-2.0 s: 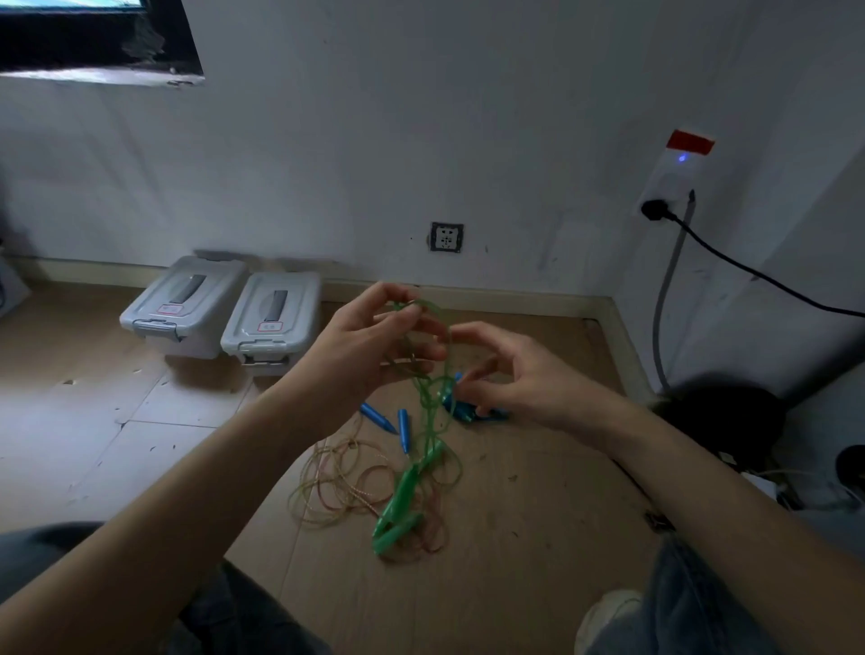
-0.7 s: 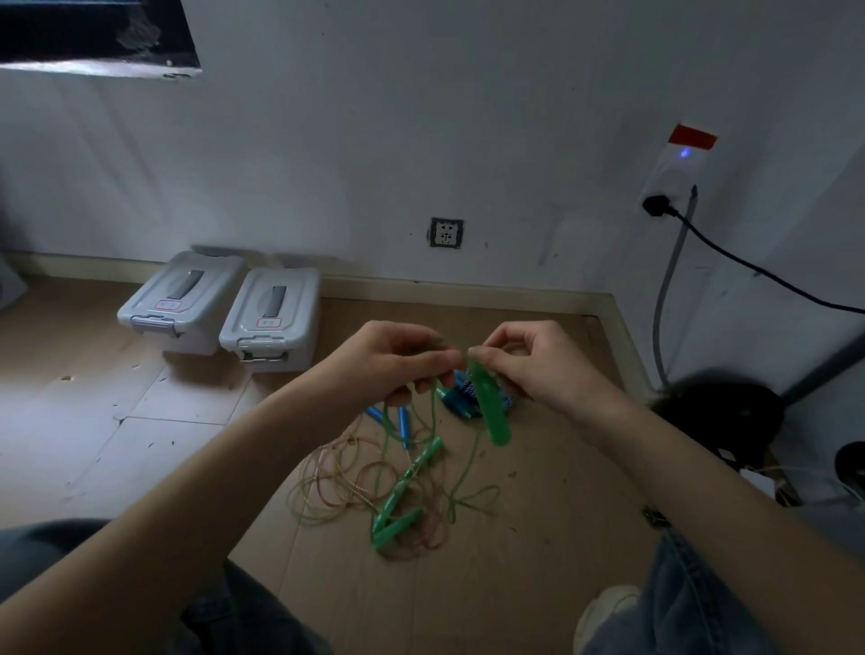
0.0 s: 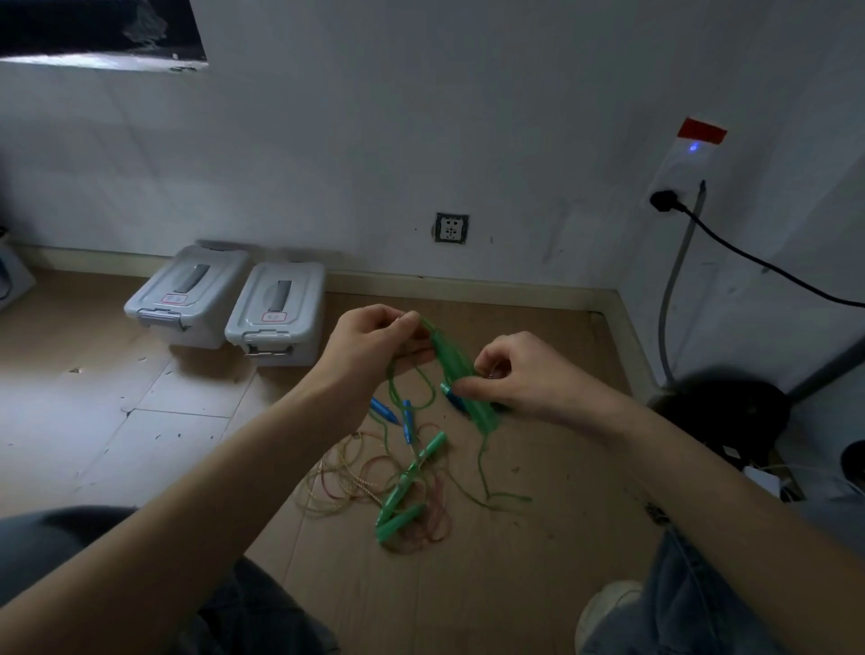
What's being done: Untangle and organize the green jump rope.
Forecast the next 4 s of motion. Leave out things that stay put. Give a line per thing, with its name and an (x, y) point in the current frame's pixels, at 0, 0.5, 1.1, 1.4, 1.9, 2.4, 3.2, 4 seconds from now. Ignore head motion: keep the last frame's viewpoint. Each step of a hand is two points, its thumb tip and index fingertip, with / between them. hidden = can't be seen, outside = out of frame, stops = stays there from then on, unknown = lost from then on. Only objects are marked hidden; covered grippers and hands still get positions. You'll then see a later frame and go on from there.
green jump rope: (457, 385) (467, 383) (461, 352) (444, 371) (443, 424) (435, 434) (480, 428) (479, 433)
left hand: (416, 317)/(428, 326) (410, 309)/(425, 318) (442, 321)/(419, 295) (359, 278)/(361, 285) (426, 345)/(424, 369) (389, 329)/(387, 339) (447, 399)/(470, 398) (460, 385)/(470, 409)
right hand: (441, 383)/(466, 388) (449, 385)/(457, 382) (472, 336)/(473, 346) (506, 367)/(497, 367) (471, 453)/(433, 365) (499, 367)/(499, 363) (482, 317)/(486, 324) (467, 412)/(442, 354)

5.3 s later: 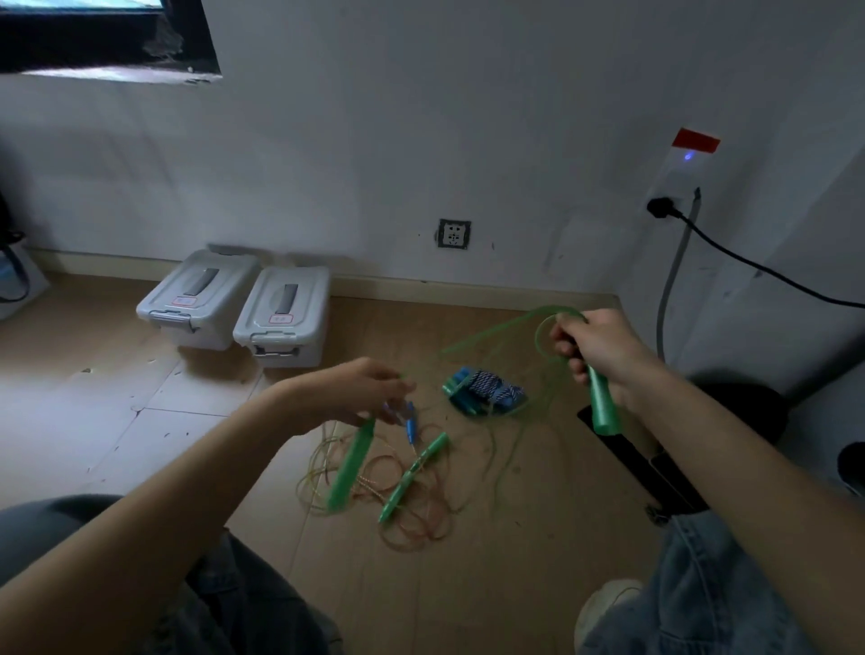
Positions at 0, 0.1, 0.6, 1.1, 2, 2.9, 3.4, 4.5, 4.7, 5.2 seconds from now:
green jump rope: (493, 398) (489, 382) (466, 432) (455, 416) (443, 478) (442, 379) (417, 410) (455, 404) (472, 439) (484, 336)
left hand: (413, 385)/(410, 409) (402, 348)/(399, 376) (416, 338)/(431, 351) (470, 341)/(486, 363) (384, 515)/(381, 504) (453, 288)/(483, 304) (441, 327)/(445, 350) (474, 318)/(497, 344) (472, 398)/(485, 400) (414, 356)/(421, 372)
right hand: (560, 316)/(555, 337) (552, 323)/(549, 349) (536, 374)/(505, 364) (456, 363)/(459, 331) (454, 455)/(463, 462) (451, 264)/(450, 281) (509, 355)/(509, 372) (464, 319)/(437, 338) (508, 284)/(486, 299) (580, 278)/(558, 284)

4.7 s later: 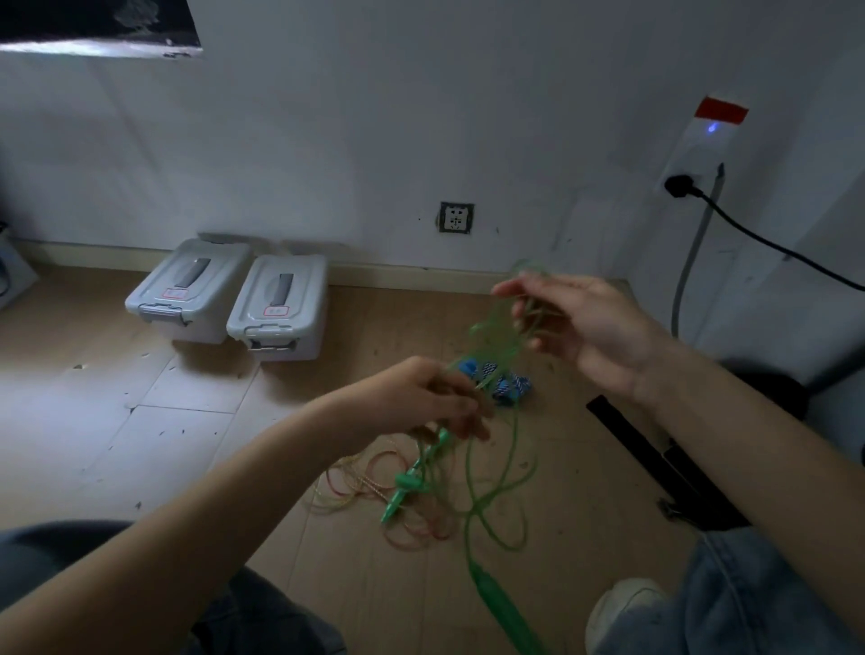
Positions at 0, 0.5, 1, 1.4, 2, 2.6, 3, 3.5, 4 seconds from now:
green jump rope: (480, 452) (492, 334) (479, 423) (490, 419) (472, 385) (442, 383) (456, 373) (455, 383) (465, 397)
left hand: (480, 406)/(494, 408) (414, 357)/(423, 373) (493, 380)/(504, 348) (435, 304)/(452, 294) (453, 448)/(454, 468) (424, 265)/(462, 274) (360, 288)/(388, 298) (360, 296)/(384, 311) (478, 369)/(478, 351)
right hand: (519, 278)/(495, 296) (599, 268)/(574, 276) (491, 288)/(467, 305) (497, 279)/(472, 303) (504, 287)/(488, 289) (471, 326)/(427, 351) (493, 344)/(487, 355) (515, 339)/(510, 342) (487, 338)/(485, 344)

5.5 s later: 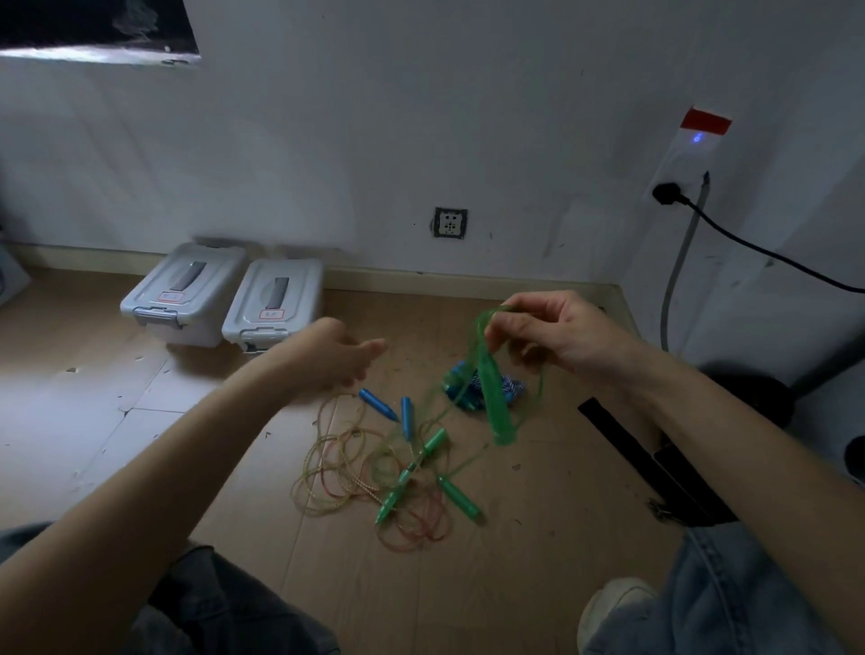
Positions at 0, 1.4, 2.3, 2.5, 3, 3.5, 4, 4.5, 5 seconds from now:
green jump rope: (473, 392) (433, 404) (441, 383) (432, 381) (397, 362) (470, 439) (444, 419) (435, 418) (426, 410)
left hand: (386, 345)/(372, 371) (438, 347)/(435, 346) (434, 334)/(424, 329) (439, 316)/(437, 328) (316, 240)/(328, 257) (385, 299)/(386, 301) (458, 360)/(465, 385) (493, 405)/(515, 375) (439, 301)/(467, 322)
right hand: (496, 324)/(483, 340) (470, 334)/(463, 343) (476, 331)/(470, 326) (484, 319)/(470, 307) (493, 333)/(471, 335) (494, 315)/(479, 329) (513, 269)/(501, 249) (493, 264)/(463, 313) (486, 346)/(457, 358)

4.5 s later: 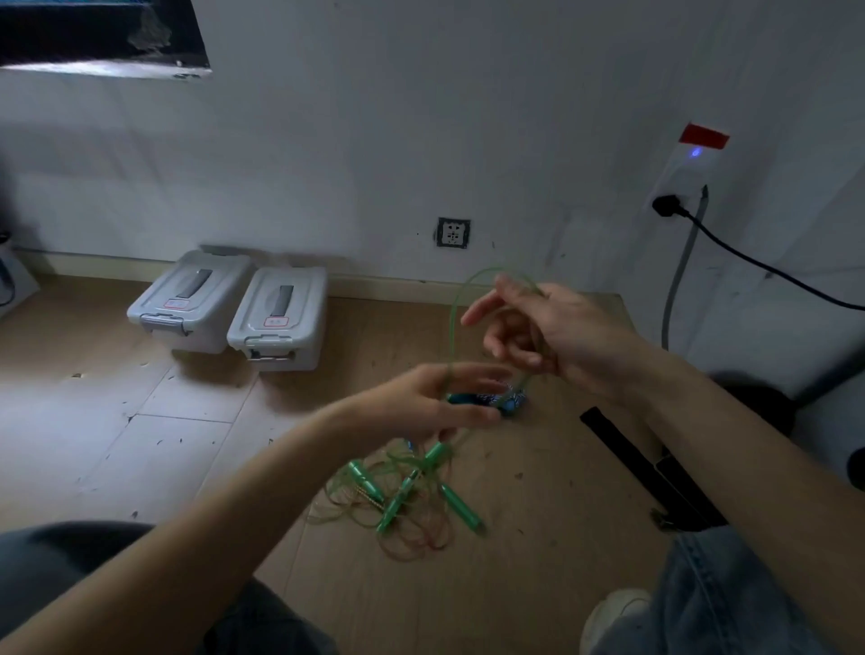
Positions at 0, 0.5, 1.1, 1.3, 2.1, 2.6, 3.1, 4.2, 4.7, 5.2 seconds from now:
green jump rope: (439, 425) (431, 417) (441, 425) (457, 416) (452, 409) (416, 414) (464, 430) (484, 417) (468, 426) (459, 389)
left hand: (497, 413)/(518, 383) (444, 310)/(471, 331) (456, 335)/(466, 342) (467, 411)/(478, 400) (467, 354)/(492, 346) (444, 297)/(466, 289) (407, 292)/(416, 325) (436, 312)/(455, 319) (473, 371)/(464, 402) (363, 268)/(408, 272)
right hand: (497, 275)/(468, 322) (490, 355)/(460, 366) (478, 321)/(464, 323) (517, 272)/(493, 286) (538, 250)/(518, 259) (427, 392)/(414, 385) (453, 361)/(451, 393) (533, 279)/(519, 310) (507, 298)/(469, 320) (531, 321)/(524, 300)

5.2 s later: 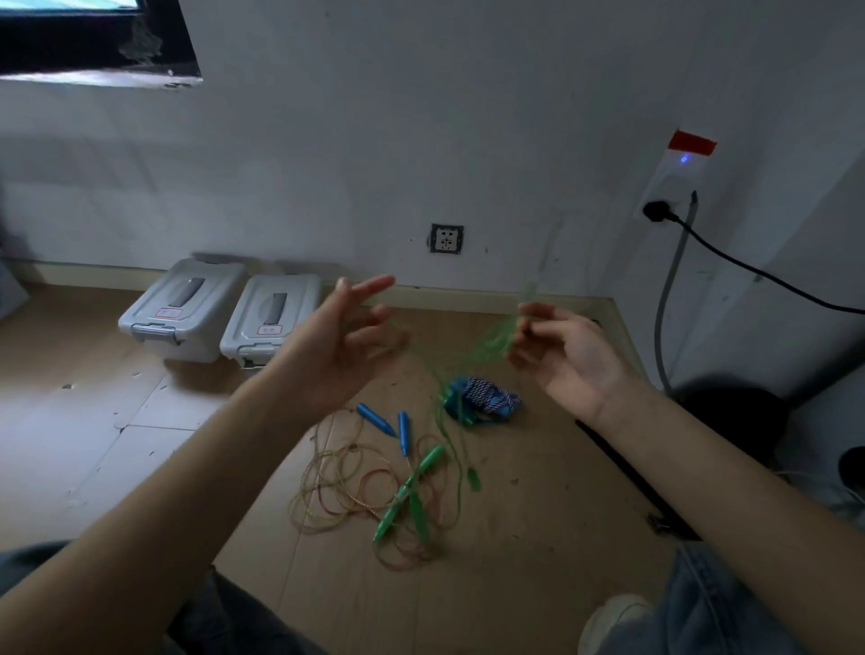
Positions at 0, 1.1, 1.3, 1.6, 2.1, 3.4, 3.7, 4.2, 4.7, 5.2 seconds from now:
green jump rope: (453, 398) (446, 397) (436, 394) (427, 401) (418, 424) (459, 413) (436, 399) (435, 434) (433, 440) (417, 530)
left hand: (355, 278)/(400, 283) (480, 401)/(483, 393) (472, 343)/(454, 335) (413, 303)/(431, 305) (382, 340)/(384, 333) (436, 345)/(434, 368) (368, 221)/(398, 263) (452, 361)/(456, 362) (385, 305)/(397, 322) (392, 415)/(373, 433)
right hand: (523, 329)/(516, 308) (489, 295)/(477, 263) (489, 300)/(480, 273) (510, 301)/(507, 279) (451, 372)/(455, 379) (470, 351)/(451, 340) (493, 392)/(484, 395) (457, 352)/(458, 365) (523, 322)/(535, 348) (486, 367)/(486, 401)

